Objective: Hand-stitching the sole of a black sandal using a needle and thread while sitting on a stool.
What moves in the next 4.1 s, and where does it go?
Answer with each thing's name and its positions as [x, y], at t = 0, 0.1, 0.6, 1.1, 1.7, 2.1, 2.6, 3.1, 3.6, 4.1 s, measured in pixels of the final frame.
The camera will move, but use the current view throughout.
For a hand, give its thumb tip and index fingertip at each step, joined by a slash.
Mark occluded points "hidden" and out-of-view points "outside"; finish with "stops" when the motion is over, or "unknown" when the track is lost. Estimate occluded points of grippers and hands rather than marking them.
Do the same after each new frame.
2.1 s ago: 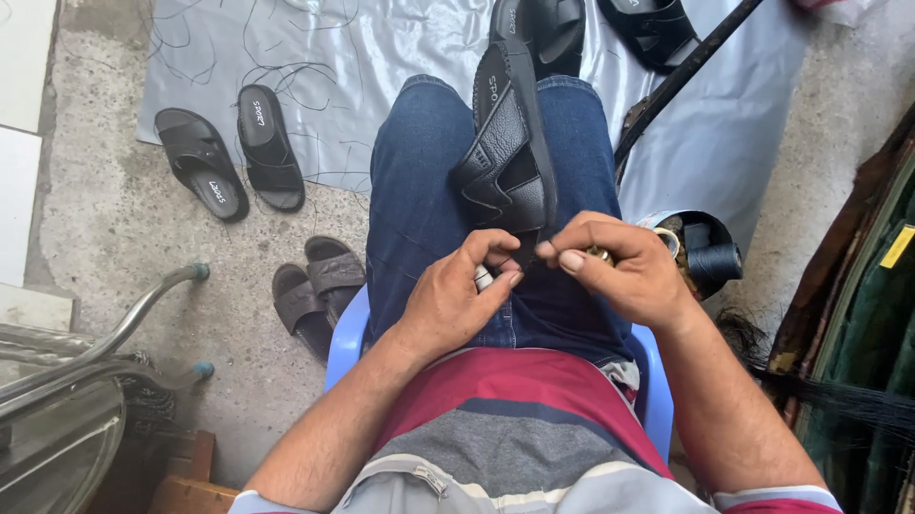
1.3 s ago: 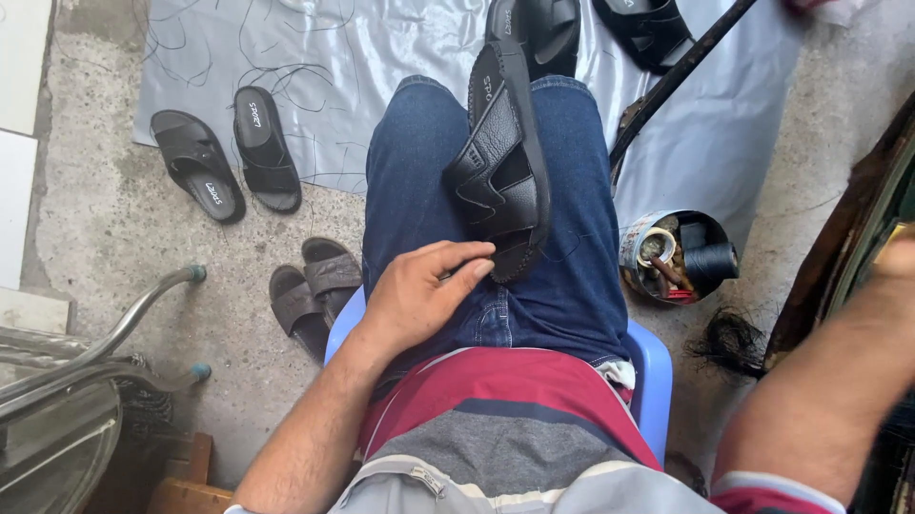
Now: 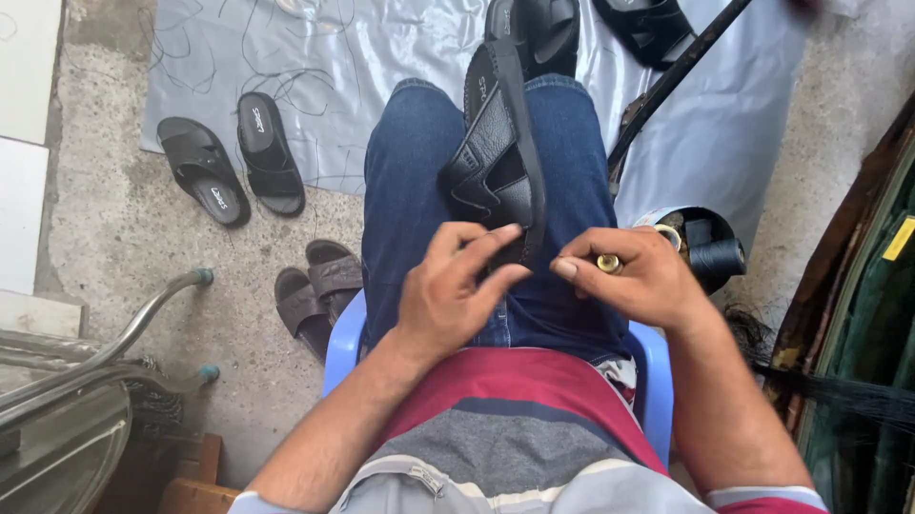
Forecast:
brass-handled stitching awl: [609, 263] [599, 278] [573, 240] [554, 243] [551, 240] [558, 247] [561, 241] [552, 246] [543, 241] hidden
black stitching thread: [540, 263] [540, 274] [479, 236] [519, 243] [524, 243] [535, 248] [535, 246] [525, 241] [526, 237] hidden
left hand: [520, 271]/[519, 234] [528, 281]/[533, 257] [215, 255]/[201, 223] [523, 262]/[519, 247] [524, 260]/[524, 246] [535, 260]/[537, 249] [535, 258]/[536, 247] [521, 266]/[521, 258] [509, 255]/[519, 239] [524, 250]/[546, 227]
right hand: [557, 269]/[552, 271] [546, 282]/[542, 278] [602, 266]/[566, 235] [578, 259]/[544, 238] [582, 254]/[545, 234] [580, 263]/[553, 236] [583, 252]/[552, 236] [564, 253]/[551, 240] [567, 260]/[544, 239] [577, 276]/[548, 236]

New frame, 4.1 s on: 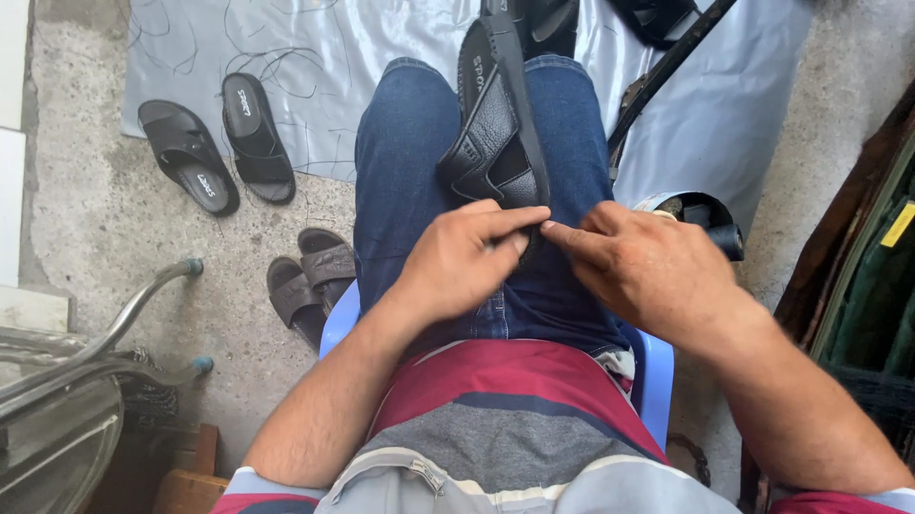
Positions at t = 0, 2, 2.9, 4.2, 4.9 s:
brass-handled stitching awl: hidden [609, 227] [590, 236] [573, 223] [553, 226]
black stitching thread: hidden [496, 239] [519, 227] [445, 224] [491, 230]
left hand: [522, 237]/[544, 213] [469, 254]/[483, 243] [498, 234]/[503, 218] [328, 221]/[336, 208] [446, 241]/[445, 213]
right hand: [577, 263]/[546, 222] [580, 215]/[581, 178] [547, 236]/[544, 233] [601, 244]/[564, 219] [590, 246]/[547, 222]

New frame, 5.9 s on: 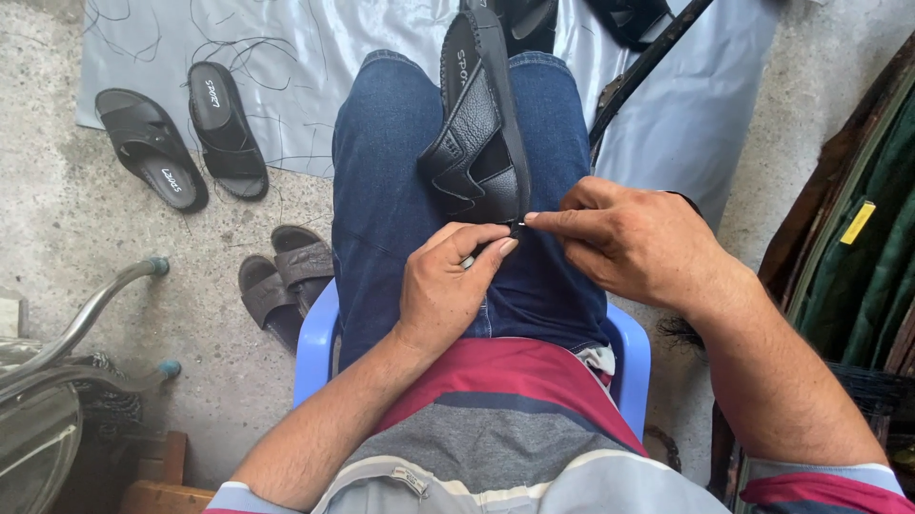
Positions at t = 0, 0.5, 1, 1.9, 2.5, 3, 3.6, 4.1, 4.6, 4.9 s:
brass-handled stitching awl: [535, 224] [539, 229] [536, 223] [531, 221] [582, 228] [624, 234] [614, 251] [532, 257] [568, 238] [586, 229]
black stitching thread: [512, 228] [523, 233] [520, 229] [507, 222] [510, 226] [513, 230] [532, 239] [485, 252] [476, 234] [493, 228]
left hand: [508, 244]/[509, 231] [521, 243]/[523, 234] [521, 241]/[521, 230] [481, 239]/[489, 222] [504, 239]/[524, 203] [497, 225]/[513, 210] [490, 219]/[501, 198] [479, 276]/[467, 218] [454, 237]/[464, 238] [459, 251]/[474, 241]
right hand: [570, 240]/[529, 219] [559, 240]/[542, 224] [556, 229]/[534, 217] [553, 229]/[534, 220] [570, 253]/[533, 217] [584, 258]/[577, 200] [569, 257]/[588, 281] [509, 259]/[493, 245] unknown

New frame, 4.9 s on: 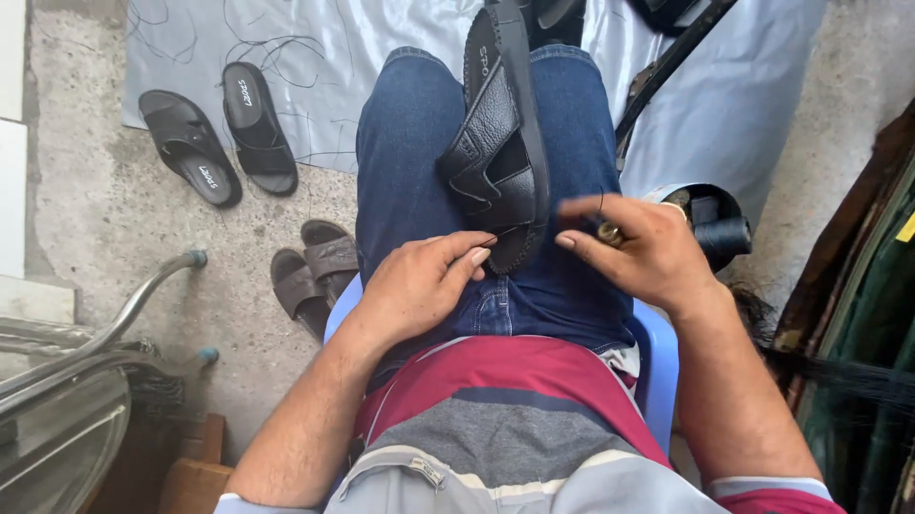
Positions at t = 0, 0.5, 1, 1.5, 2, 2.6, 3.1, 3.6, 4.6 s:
black leather sandal: [500, 137] [501, 145] [504, 139] [507, 148] [504, 143] [506, 136] [502, 145] [490, 146] [550, 95]
brass-handled stitching awl: [608, 231] [611, 217] [608, 223] [657, 160] [557, 228] [552, 229] [553, 231] [546, 226] [636, 106]
black stitching thread: [512, 230] [539, 225] [532, 230] [471, 228] [515, 232] [529, 234] [536, 236] [529, 233] hidden
left hand: [477, 253]/[492, 242] [480, 273]/[486, 241] [507, 240]/[508, 226] [139, 247]/[177, 206] [492, 261]/[492, 239] [527, 251]/[524, 241] [537, 251]/[537, 242] [535, 249]/[531, 239] [589, 200]/[606, 144]
right hand: [566, 242]/[568, 209] [571, 227]/[564, 218] [566, 235]/[562, 228] [653, 185]/[619, 152] [585, 248]/[546, 223] [581, 241]/[547, 219] [569, 239]/[554, 221] [565, 228]/[548, 220] [648, 115]/[630, 104]

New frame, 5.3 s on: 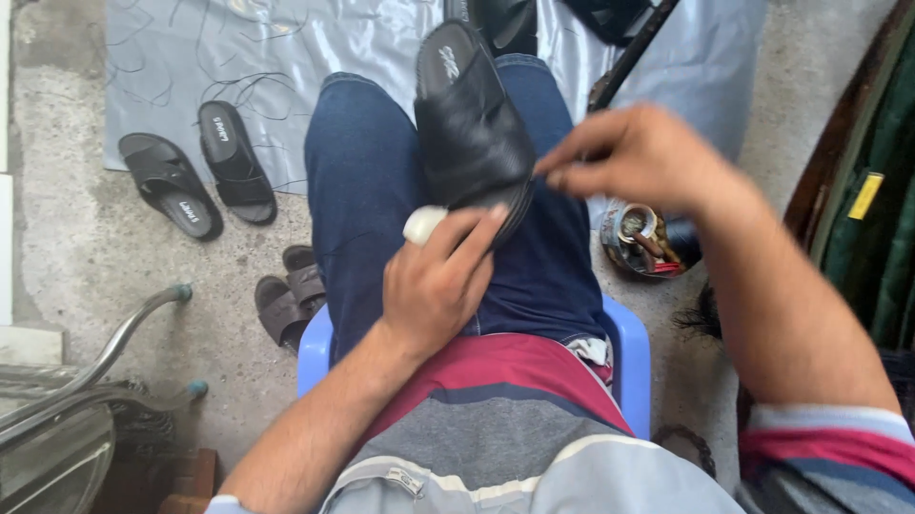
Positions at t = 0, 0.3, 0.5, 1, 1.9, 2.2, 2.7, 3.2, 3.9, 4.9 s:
black leather sandal: [472, 131] [446, 162] [447, 163] [448, 161] [439, 154] [443, 159] [446, 159] [446, 156] [445, 159] [433, 166]
brass-handled stitching awl: [545, 176] [502, 230] [496, 239] [498, 239] [497, 236] [497, 235] [545, 236] [553, 241] [555, 264] [546, 241]
black stitching thread: hidden [477, 239] [472, 248] [472, 249] [474, 247] [478, 244] [496, 242] [500, 246] [491, 264] [465, 250]
left hand: [487, 248]/[502, 211] [480, 295]/[475, 260] [468, 282]/[473, 268] [459, 285]/[467, 278] [469, 254]/[441, 248] [467, 259]/[465, 234] [467, 240]/[476, 220] [467, 238]/[469, 218] [452, 242]/[453, 229] [436, 258]/[451, 256]
right hand: [555, 183]/[539, 169] [512, 245]/[506, 234] [513, 251]/[509, 245] [517, 247]/[510, 245] [503, 236]/[505, 231] [518, 249]/[503, 234] [571, 262]/[533, 218] [519, 252]/[524, 257] [510, 273]/[521, 280] [812, 78]/[818, 32]

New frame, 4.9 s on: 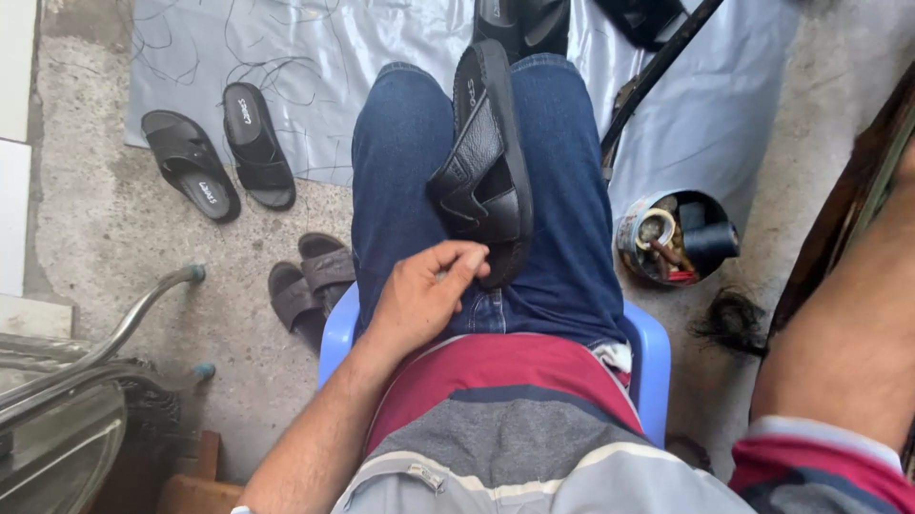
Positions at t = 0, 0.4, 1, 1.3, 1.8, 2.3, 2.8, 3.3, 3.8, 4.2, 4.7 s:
black leather sandal: [485, 163] [494, 160] [490, 158] [488, 158] [493, 165] [495, 158] [498, 157] [498, 158] [500, 152] stops
brass-handled stitching awl: [587, 244] [582, 236] [586, 225] [584, 227] [596, 216] [543, 241] [559, 233] [545, 239] [543, 237] [539, 238] hidden
black stitching thread: [497, 248] [521, 244] [525, 239] [514, 242] [482, 247] hidden hidden hidden hidden hidden hidden
left hand: [477, 255]/[488, 253] [485, 267]/[496, 259] [506, 273]/[490, 245] [495, 255]/[486, 240] [363, 240]/[361, 255] [508, 220]/[497, 213] [507, 207]/[511, 217] [510, 205]/[513, 217] [519, 205]/[521, 216] [525, 205]/[527, 215] [518, 206]/[522, 205]
right hand: [861, 98]/[872, 52] [545, 241]/[551, 230] [546, 224]/[542, 223] [538, 229]/[537, 224] [593, 234]/[576, 206] [572, 256]/[543, 241] [592, 254]/[555, 235] [575, 252]/[543, 239] [574, 256]/[542, 239] [570, 253]/[542, 242] [543, 245]/[551, 239]

